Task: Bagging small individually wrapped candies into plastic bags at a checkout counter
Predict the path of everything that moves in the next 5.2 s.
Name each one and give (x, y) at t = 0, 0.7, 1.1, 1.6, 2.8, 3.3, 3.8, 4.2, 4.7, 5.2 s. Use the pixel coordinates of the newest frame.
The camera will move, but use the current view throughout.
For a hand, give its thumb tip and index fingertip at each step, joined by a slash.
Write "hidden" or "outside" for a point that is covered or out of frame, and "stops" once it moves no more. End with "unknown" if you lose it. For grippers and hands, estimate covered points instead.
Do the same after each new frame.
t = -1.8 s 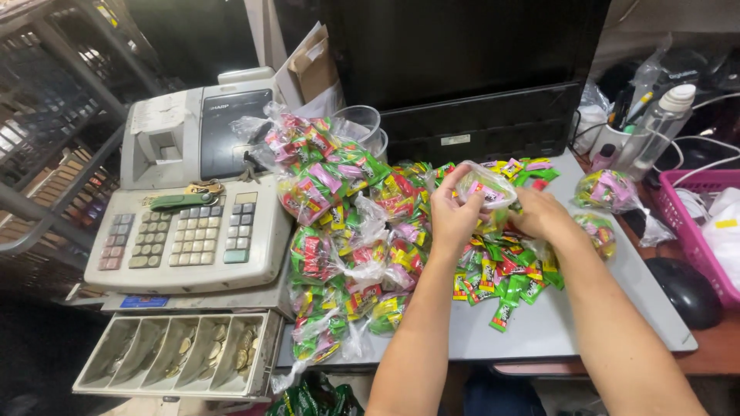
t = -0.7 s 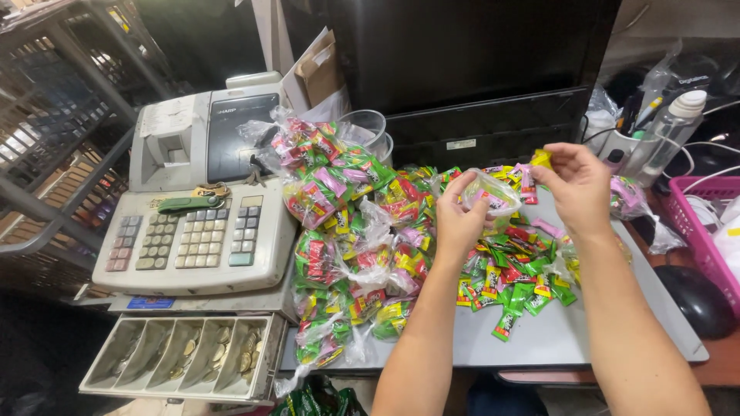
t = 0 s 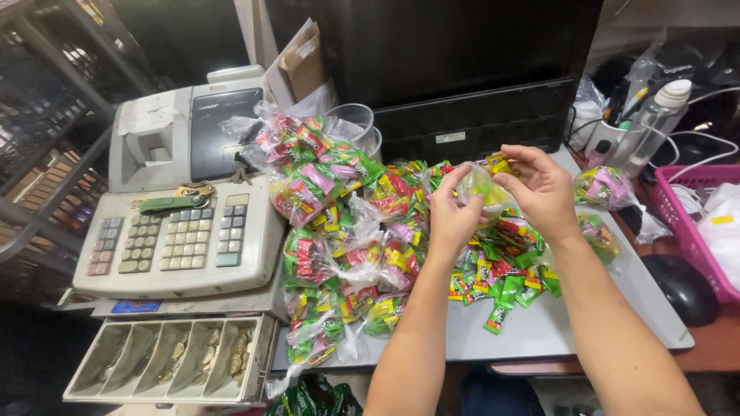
yellow wrapped candy: hidden hidden hidden hidden hidden hidden (546, 154) (492, 180) hidden hidden
left hand: (478, 197)/(469, 166) (479, 202)/(482, 175) (482, 197)/(473, 167) (472, 191)/(458, 165) (473, 195)/(457, 166) (471, 196)/(457, 166) (472, 196)/(457, 167) (486, 209)/(484, 174) (479, 206)/(476, 174) (474, 206)/(467, 174)
right hand: (495, 174)/(505, 146) (486, 192)/(478, 180) (500, 215)/(507, 188) (492, 206)/(495, 189) (501, 221)/(497, 199) (501, 218)/(503, 208) (533, 158)/(549, 142) (486, 193)/(496, 176) (488, 200)/(478, 194) (549, 206)/(532, 188)

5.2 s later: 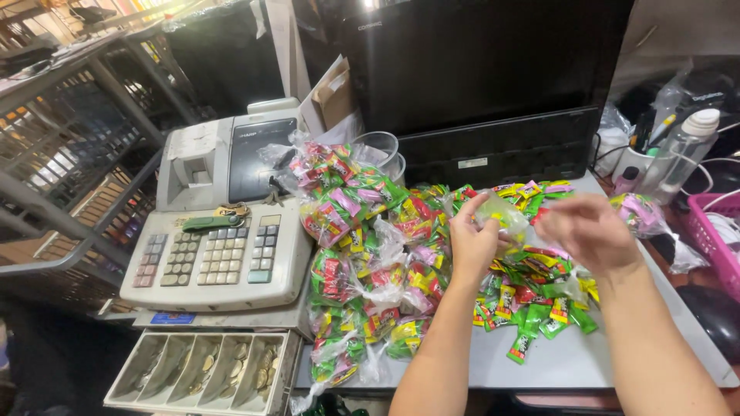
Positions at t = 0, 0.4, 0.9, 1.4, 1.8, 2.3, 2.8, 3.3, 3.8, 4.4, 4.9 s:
clear plastic candy bag: (501, 221) (499, 219) (511, 216) (516, 206) (525, 203) (526, 195) (519, 187) (525, 175) (515, 173) (506, 222) (503, 217)
bunch of yellow wrapped candies: hidden hidden hidden hidden hidden hidden hidden hidden hidden (544, 198) (521, 197)
left hand: (494, 225)/(487, 194) (490, 220)/(480, 190) (508, 215)/(496, 179) (506, 213)/(497, 182) (502, 223)/(494, 191) (499, 228)/(495, 202) (500, 226)/(495, 204) (486, 229)/(501, 215) (486, 212)/(498, 205) (481, 215)/(503, 214) (493, 218)/(495, 191)
right hand: (569, 225)/(551, 207) (524, 228)/(517, 207) (521, 227)/(504, 202) (529, 178)/(509, 201) (553, 184)/(550, 185) (542, 163)/(545, 160) (521, 144)/(522, 146) (510, 126)/(518, 130) (548, 125)/(544, 137) (555, 210)/(548, 203) (522, 207)/(512, 196)

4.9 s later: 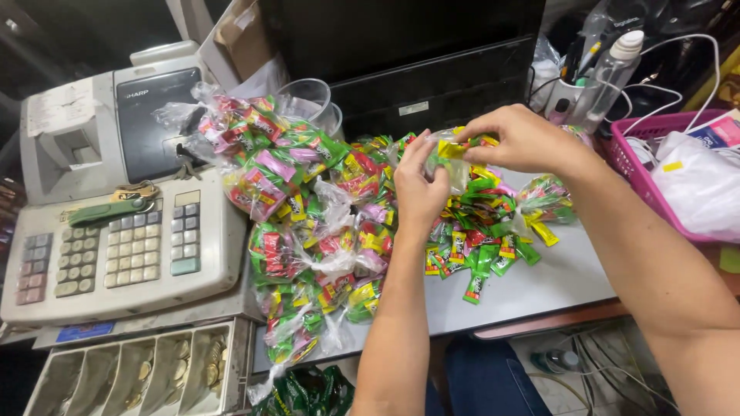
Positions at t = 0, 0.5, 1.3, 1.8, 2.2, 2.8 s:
clear plastic candy bag: (449, 168) (455, 167) (456, 169) (451, 156) stops
left hand: (439, 170)/(438, 141) (443, 179)/(443, 139) (449, 169)/(442, 135) (442, 169)/(436, 136) (438, 161)/(428, 127) (443, 164)/(427, 128)
right hand: (466, 155)/(456, 144) (468, 156)/(462, 141) (448, 149)/(437, 151) (481, 117)/(472, 103) (475, 191)/(471, 158) (481, 132)/(482, 102)

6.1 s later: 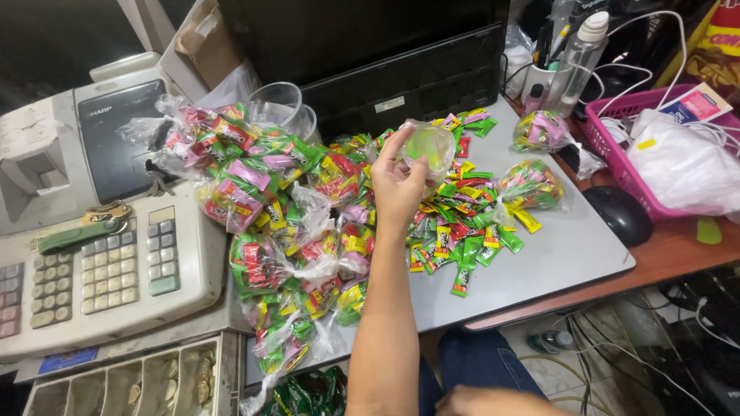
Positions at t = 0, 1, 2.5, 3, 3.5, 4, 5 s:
knotted bag of mixed candies: (531, 186) (537, 172) hidden (539, 164) stops
bunch of green and pink candies: hidden hidden hidden hidden (503, 163) (455, 140) (424, 122)

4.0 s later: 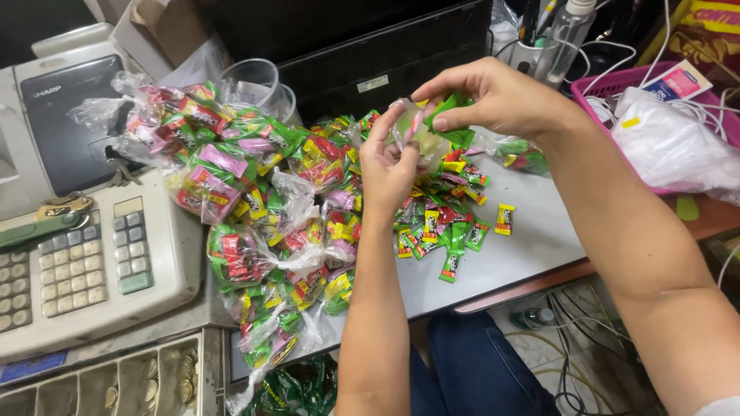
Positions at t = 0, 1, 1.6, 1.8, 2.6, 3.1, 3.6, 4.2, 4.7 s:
clear plastic candy bag: (422, 141) (417, 145) (412, 153) (414, 154) (415, 142) (416, 141) (422, 158) (424, 135) (421, 133)
bunch of green and pink candies: (443, 119) (410, 100) (398, 128) (402, 133) hidden hidden hidden hidden hidden
left hand: (414, 143)/(406, 104) (414, 141)/(397, 104) (405, 142)/(390, 103) (407, 146)/(396, 103) (401, 146)/(388, 106) (406, 145)/(393, 105) (413, 145)/(402, 103) (418, 143)/(400, 102) (406, 124)/(388, 92)
right hand: (436, 127)/(414, 102) (402, 92)/(397, 79) (417, 129)/(385, 111) (418, 131)/(402, 126) (481, 158)/(472, 144) (476, 135)/(481, 134) (415, 137)/(410, 121) (479, 174)/(466, 148) (479, 155)/(470, 150)

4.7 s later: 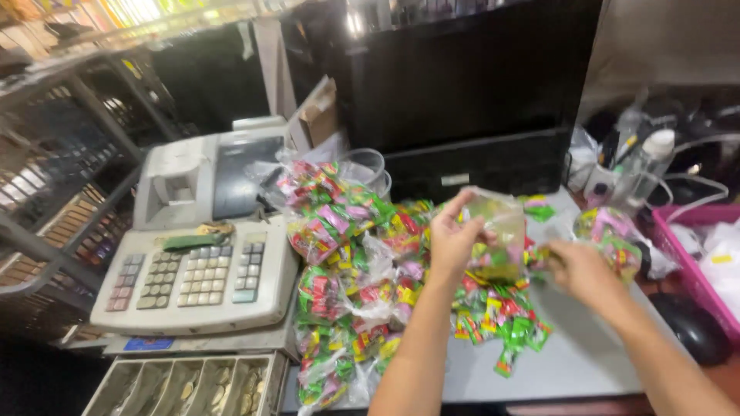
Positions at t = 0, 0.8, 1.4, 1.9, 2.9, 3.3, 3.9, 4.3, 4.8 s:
clear plastic candy bag: (495, 231) (476, 226) (471, 226) (485, 229) (476, 236) (477, 233) (481, 296) (492, 326) (433, 373)
bunch of yellow wrapped candies: hidden hidden (526, 228) (496, 188) hidden hidden hidden hidden hidden
left hand: (482, 221)/(470, 193) (469, 220)/(450, 184) (465, 220)/(450, 184) (478, 223)/(463, 187) (467, 221)/(466, 193) (455, 225)/(461, 199) (446, 233)/(457, 219) (460, 283)/(462, 269) (464, 377)/(492, 374)
right hand: (549, 261)/(540, 255) (532, 239)/(527, 224) (526, 233)/(525, 223) (506, 197)/(508, 181) (518, 190)/(506, 186) (482, 222)/(481, 221) (503, 251)/(499, 253) (494, 273)/(504, 267) outside

